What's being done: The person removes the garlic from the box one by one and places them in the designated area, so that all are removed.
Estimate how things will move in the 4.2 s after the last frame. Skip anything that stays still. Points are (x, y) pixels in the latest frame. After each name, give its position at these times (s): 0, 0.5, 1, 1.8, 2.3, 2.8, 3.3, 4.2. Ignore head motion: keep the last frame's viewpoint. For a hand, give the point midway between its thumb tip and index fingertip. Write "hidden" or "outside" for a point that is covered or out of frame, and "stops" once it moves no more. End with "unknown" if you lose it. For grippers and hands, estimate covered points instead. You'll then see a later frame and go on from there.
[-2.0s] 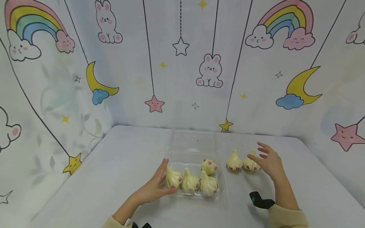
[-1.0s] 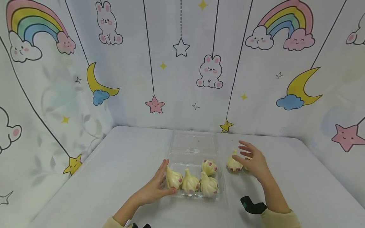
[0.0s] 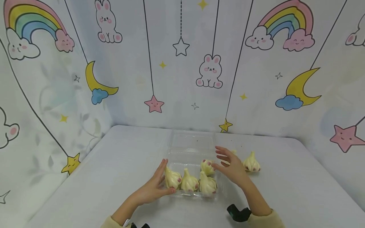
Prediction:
pale yellow garlic bulb: (208, 167) (208, 167) (204, 166) (203, 167) (203, 168) (203, 162) (209, 159) (226, 156)
right hand: (215, 156) (207, 162) (205, 163) (203, 162) (202, 165) (202, 161) (209, 158) (225, 153)

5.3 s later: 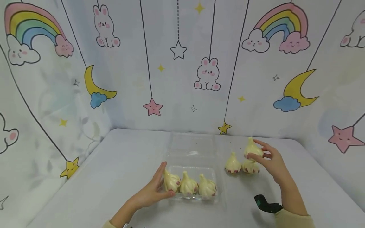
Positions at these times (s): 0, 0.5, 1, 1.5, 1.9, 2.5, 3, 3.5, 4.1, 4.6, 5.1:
pale yellow garlic bulb: (253, 151) (263, 154) (270, 158) (269, 162) (267, 163) stops
right hand: (254, 147) (265, 150) (272, 154) (272, 159) (269, 161) (270, 163) (270, 164) (272, 162) (270, 154) (252, 152) (235, 155)

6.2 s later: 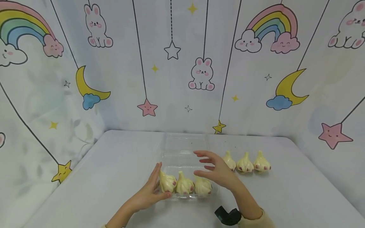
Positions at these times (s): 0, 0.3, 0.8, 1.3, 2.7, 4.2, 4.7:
pale yellow garlic bulb: (168, 182) (168, 182) (168, 182) (167, 182) (171, 167) (212, 167) (225, 168)
right hand: (195, 163) (183, 167) (170, 173) (164, 180) (170, 163) (213, 164) (226, 164)

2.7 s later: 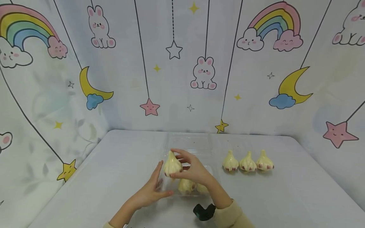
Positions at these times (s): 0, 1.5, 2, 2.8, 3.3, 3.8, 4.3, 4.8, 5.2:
pale yellow garlic bulb: (173, 166) (215, 166) (227, 167) (234, 169) (235, 174) (233, 173) stops
right hand: (172, 162) (215, 163) (228, 163) (235, 168) (235, 170) (234, 170) (233, 170) (234, 170) (236, 166)

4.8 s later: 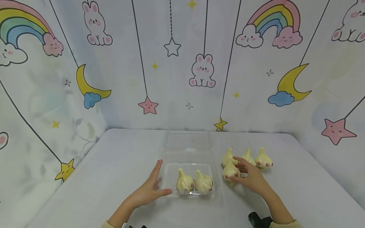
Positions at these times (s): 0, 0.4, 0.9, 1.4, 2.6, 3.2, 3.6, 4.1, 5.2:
pale yellow garlic bulb: (185, 182) (185, 182) (185, 182) (185, 182) (185, 182) (183, 181) (181, 179) (180, 179) (187, 172)
right hand: (233, 168) (235, 164) (233, 160) (221, 161) (183, 174) (177, 179) (176, 178) (175, 176) (185, 167)

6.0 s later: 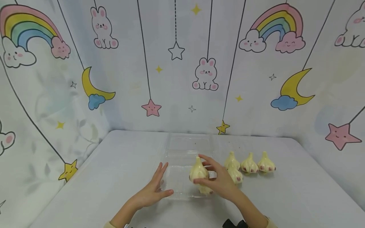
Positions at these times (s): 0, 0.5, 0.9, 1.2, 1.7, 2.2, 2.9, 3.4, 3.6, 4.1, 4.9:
pale yellow garlic bulb: (198, 172) (208, 172) (216, 171) (220, 171) (230, 170) (238, 170) (248, 169) (253, 172) (253, 174) (252, 177) (250, 180)
right hand: (198, 168) (208, 167) (216, 166) (221, 166) (231, 166) (238, 165) (248, 164) (253, 167) (253, 170) (252, 173) (255, 168)

